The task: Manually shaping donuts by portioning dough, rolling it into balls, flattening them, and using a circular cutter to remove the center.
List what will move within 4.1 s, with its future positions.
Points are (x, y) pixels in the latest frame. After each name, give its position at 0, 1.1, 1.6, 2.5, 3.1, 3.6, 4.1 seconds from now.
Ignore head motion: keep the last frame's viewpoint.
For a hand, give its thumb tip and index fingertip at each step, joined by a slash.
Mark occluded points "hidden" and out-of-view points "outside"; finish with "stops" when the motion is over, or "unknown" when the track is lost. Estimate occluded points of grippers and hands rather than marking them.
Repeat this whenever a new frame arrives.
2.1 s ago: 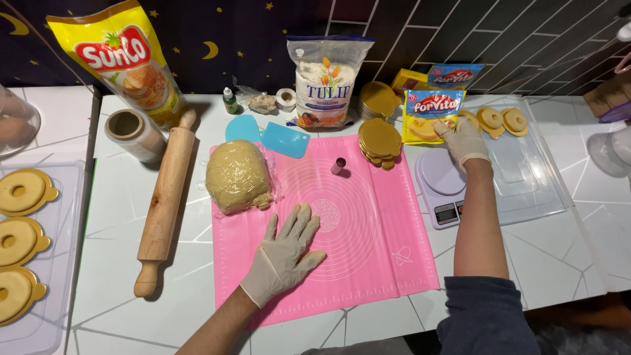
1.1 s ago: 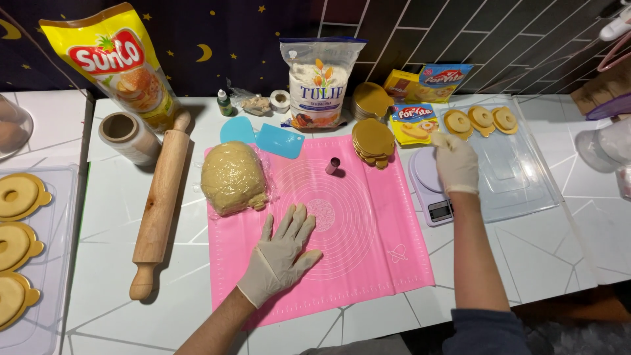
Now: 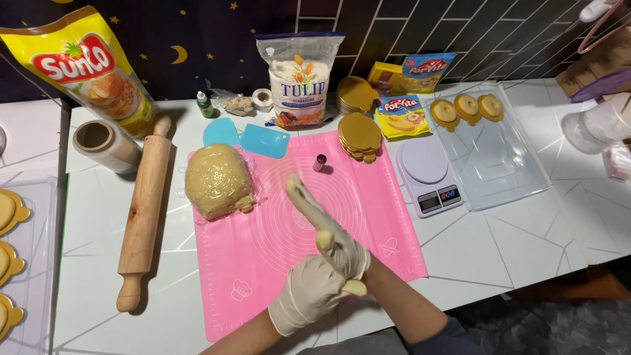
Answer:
left hand: (358, 292)/(332, 280) (296, 226)/(287, 244) (297, 228)/(287, 245) (304, 233)/(300, 233) (242, 217)/(229, 206) (240, 205)/(223, 204) (240, 202)/(229, 203)
right hand: (335, 239)/(293, 185) (458, 175)/(460, 177) (457, 174)/(459, 176) (452, 179)/(456, 175) (357, 197)/(361, 180) (252, 205)/(258, 199) (254, 204)/(258, 196)

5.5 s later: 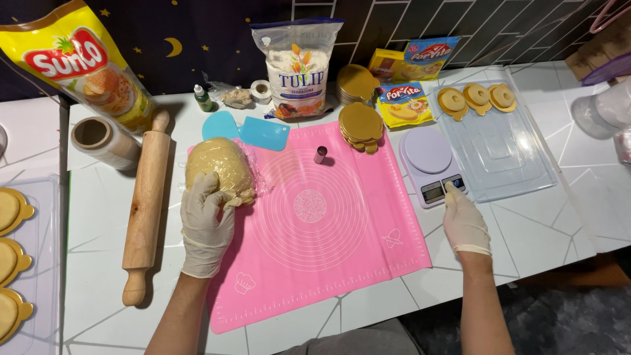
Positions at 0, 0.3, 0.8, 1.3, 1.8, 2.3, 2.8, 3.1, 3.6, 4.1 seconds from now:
small dough piece: hidden hidden hidden hidden hidden hidden (243, 200) (253, 203) (253, 204) (343, 194)
left hand: (242, 198)/(227, 198) (243, 197)/(229, 198) (240, 195)/(224, 197) (241, 192)/(232, 188) (240, 192)/(226, 186) (215, 177)/(208, 186) (187, 186)/(183, 181) (201, 196)/(196, 197) (205, 196)/(203, 196) (224, 201)/(235, 198)
right hand: (453, 201)/(449, 184) (423, 197)/(420, 188) (257, 216)/(255, 170) (239, 209)/(245, 169) (253, 173)/(254, 164) (252, 186)/(262, 183) (240, 199)/(245, 192) (252, 212)/(255, 202) (247, 206)/(253, 199) (338, 190)/(336, 183)

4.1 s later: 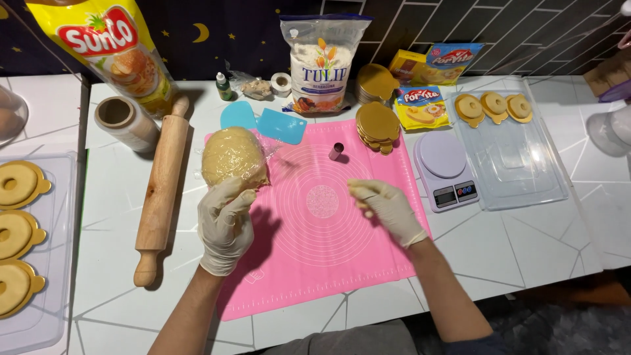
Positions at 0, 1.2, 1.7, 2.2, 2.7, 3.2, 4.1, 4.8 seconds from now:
blue rectangular dough scraper: (282, 126) (282, 126) (278, 126) (275, 119) (299, 163) (250, 174) (304, 196) (303, 195)
small dough piece: (359, 193) (449, 158) stops
left hand: (244, 191)/(256, 190) (243, 199)/(252, 196) (245, 201)/(256, 197) (249, 202)/(262, 197) (250, 186)/(223, 167) (237, 168)/(225, 170) (255, 191)/(239, 163) (245, 155)/(245, 129)
right hand: (354, 189)/(351, 182) (367, 171)/(370, 159) (281, 151)/(288, 123) (268, 139)/(286, 108) (316, 165)/(310, 155) (268, 180)/(259, 169) (306, 198)/(310, 172) (301, 196)/(305, 175)

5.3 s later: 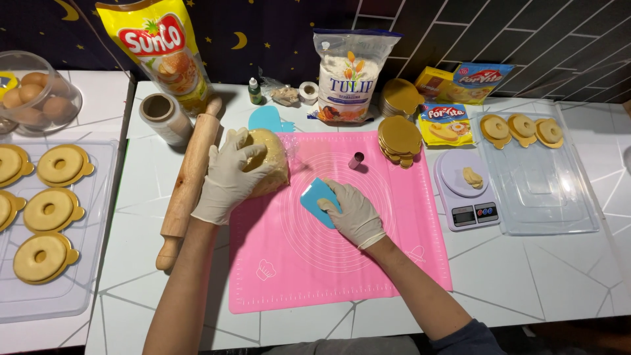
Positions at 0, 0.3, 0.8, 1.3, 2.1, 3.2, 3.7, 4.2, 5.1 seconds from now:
blue rectangular dough scraper: (321, 201) (324, 201) (324, 201) (326, 199) (256, 175) (283, 164) (290, 174) (266, 179) (265, 188)
left hand: (275, 164)/(268, 154) (272, 147)/(262, 153) (272, 152)/(267, 153) (266, 135)/(257, 131) (229, 177)/(231, 160) (301, 208)/(281, 191) (266, 197)/(251, 172) (216, 182)/(217, 167) (239, 186)/(241, 175)
right hand: (321, 203)/(327, 183) (320, 201)/(328, 182) (320, 199)/(328, 182) (322, 198)/(332, 188) (263, 182)/(255, 176) (292, 174)/(279, 158) (304, 188)/(294, 172) (280, 174)/(267, 167) (277, 184)/(274, 178)

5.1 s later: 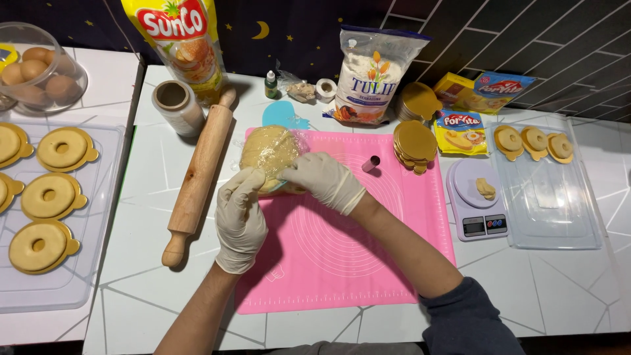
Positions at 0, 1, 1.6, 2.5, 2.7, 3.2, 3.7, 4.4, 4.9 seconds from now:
blue rectangular dough scraper: (277, 185) (280, 189) (286, 177) (292, 173) (297, 179) (294, 176) (329, 199) (329, 171) (303, 169)
left hand: (257, 185)/(261, 173) (278, 195)/(271, 190) (277, 180)/(275, 171) (287, 184)/(279, 175) (285, 190)/(286, 180) (280, 185)/(281, 171) (306, 197)/(301, 177) (318, 213)/(304, 188) (296, 174)/(293, 161)
right hand: (290, 182)/(287, 176) (284, 186)/(284, 181) (283, 168)/(286, 172) (296, 179)/(289, 174) (296, 186)/(292, 182) (295, 169)/(291, 174) (340, 197)/(337, 190) (342, 177)/(338, 167) (305, 177)/(302, 167)

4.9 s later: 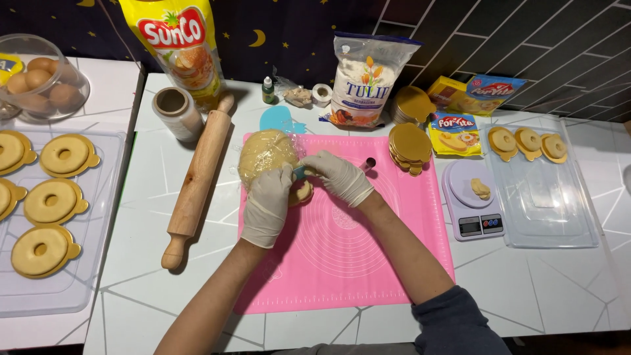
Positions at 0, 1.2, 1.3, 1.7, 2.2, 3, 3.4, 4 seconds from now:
blue rectangular dough scraper: (300, 173) (260, 198) (257, 200) (282, 196) (345, 202) (352, 204) (357, 202) (369, 200)
larger elongated dough piece: (301, 192) (294, 220) (297, 221) (300, 224) (300, 224) (300, 224) (304, 230) (338, 229)
left hand: (293, 177)/(289, 165) (297, 238)/(300, 236) (293, 226)/(292, 225) (267, 202)/(268, 196) (271, 159)/(258, 147) (300, 201)/(295, 182) (295, 237)/(303, 212) (356, 225)/(344, 200)
right hand: (302, 180)/(298, 170) (279, 196)/(270, 186) (279, 196)/(266, 191) (289, 195)/(284, 193) (358, 206)/(354, 192) (361, 203)/(359, 195) (371, 199)/(369, 188) (336, 254)/(341, 209)

